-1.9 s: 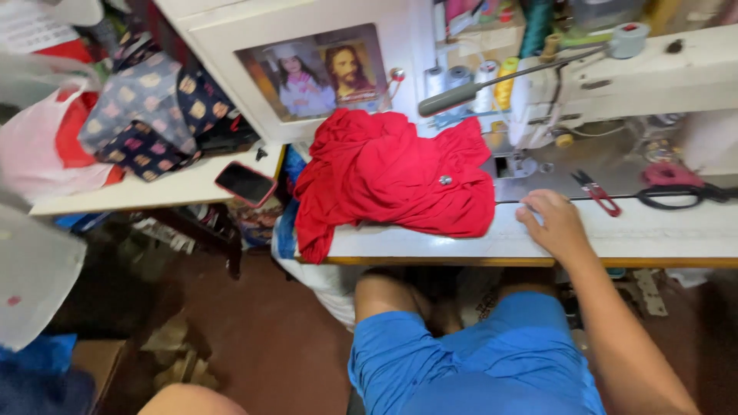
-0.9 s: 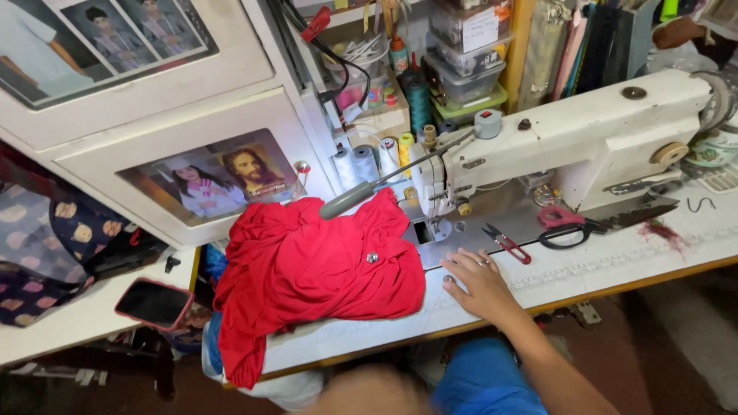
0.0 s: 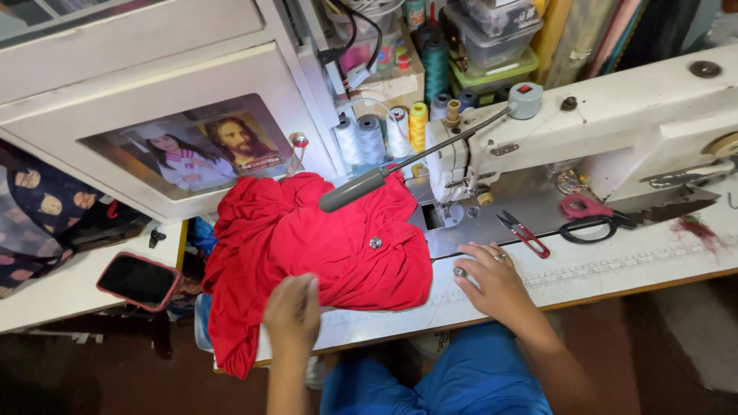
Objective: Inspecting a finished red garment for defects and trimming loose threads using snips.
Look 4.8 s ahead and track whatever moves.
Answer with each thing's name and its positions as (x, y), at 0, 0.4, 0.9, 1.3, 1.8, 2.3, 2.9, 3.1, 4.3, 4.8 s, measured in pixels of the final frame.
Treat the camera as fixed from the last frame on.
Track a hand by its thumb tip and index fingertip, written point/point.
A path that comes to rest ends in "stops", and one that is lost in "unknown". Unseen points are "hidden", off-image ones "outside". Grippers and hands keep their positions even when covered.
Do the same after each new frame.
small metal bobbin with red thread: (459, 272) (465, 276) (464, 273) (457, 272) (455, 288) (455, 294) (447, 349) (459, 338) (444, 339) (455, 388)
left hand: (311, 281)/(313, 278) (166, 403)/(167, 397) outside unknown
right hand: (458, 278)/(457, 272) (462, 278)/(458, 267) (469, 279)/(460, 270) (463, 277)/(454, 266) (458, 294)/(453, 283) (456, 302)/(456, 290) (451, 355)/(444, 346) (464, 345)/(461, 331) (448, 339)/(446, 337) (456, 395)/(454, 387)

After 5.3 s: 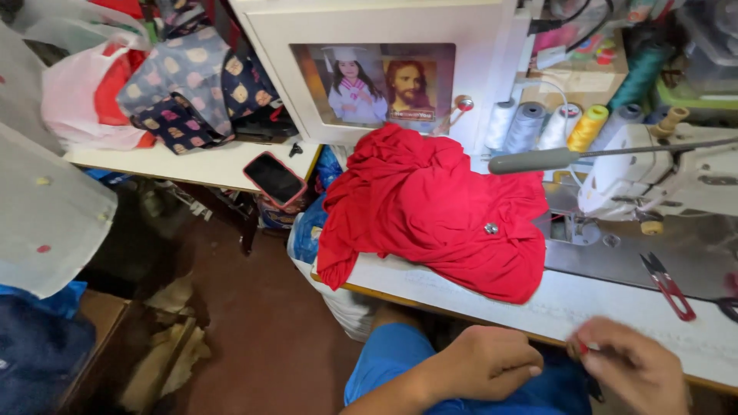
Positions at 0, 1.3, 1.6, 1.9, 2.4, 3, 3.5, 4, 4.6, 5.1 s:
small metal bobbin with red thread: (582, 347) (528, 383) (561, 338) (563, 338) (530, 376) (566, 334) (525, 369) (549, 385) (520, 369) (558, 400)
left hand: (537, 367)/(537, 371) (523, 351)/(523, 358) (534, 364)/(529, 368) (538, 371)/(536, 374) (529, 352)/(528, 357) (539, 365)/(538, 370) (523, 348)/(518, 354) (520, 355)/(517, 361) (517, 353)/(515, 357) (530, 366)/(525, 370)
right hand: (588, 360)/(584, 342) (531, 386)/(527, 382) (557, 351)/(556, 343) (565, 341)/(566, 334) (531, 378)/(530, 374) (567, 337)/(569, 329) (528, 371)/(527, 366) (553, 389)/(547, 381) (522, 371)/(522, 370) (562, 404)/(557, 397)

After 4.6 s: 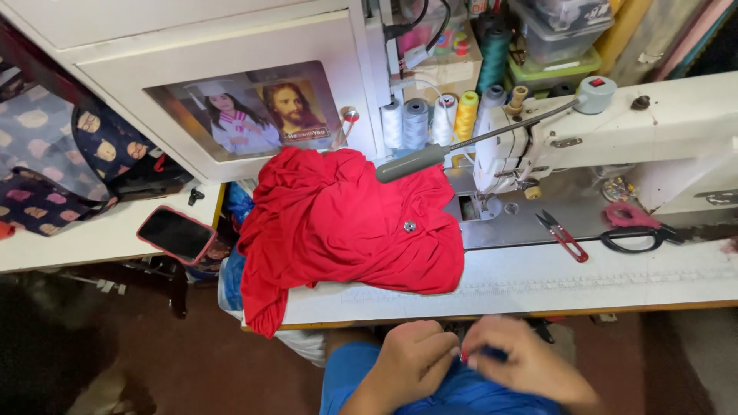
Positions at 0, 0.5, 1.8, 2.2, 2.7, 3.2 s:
small metal bobbin with red thread: (465, 357) (498, 380) (495, 349) (503, 366) (565, 396) (623, 367)
left hand: (455, 345)/(455, 350) (470, 353)/(467, 358) (491, 345)/(482, 351) (497, 342)/(492, 347) (529, 357)/(526, 360) (594, 395)/(589, 402)
right hand: (466, 359)/(466, 358) (501, 384)/(496, 377) (497, 349)/(497, 348) (505, 366)/(503, 365) (565, 397)/(557, 390) (625, 372)/(623, 360)

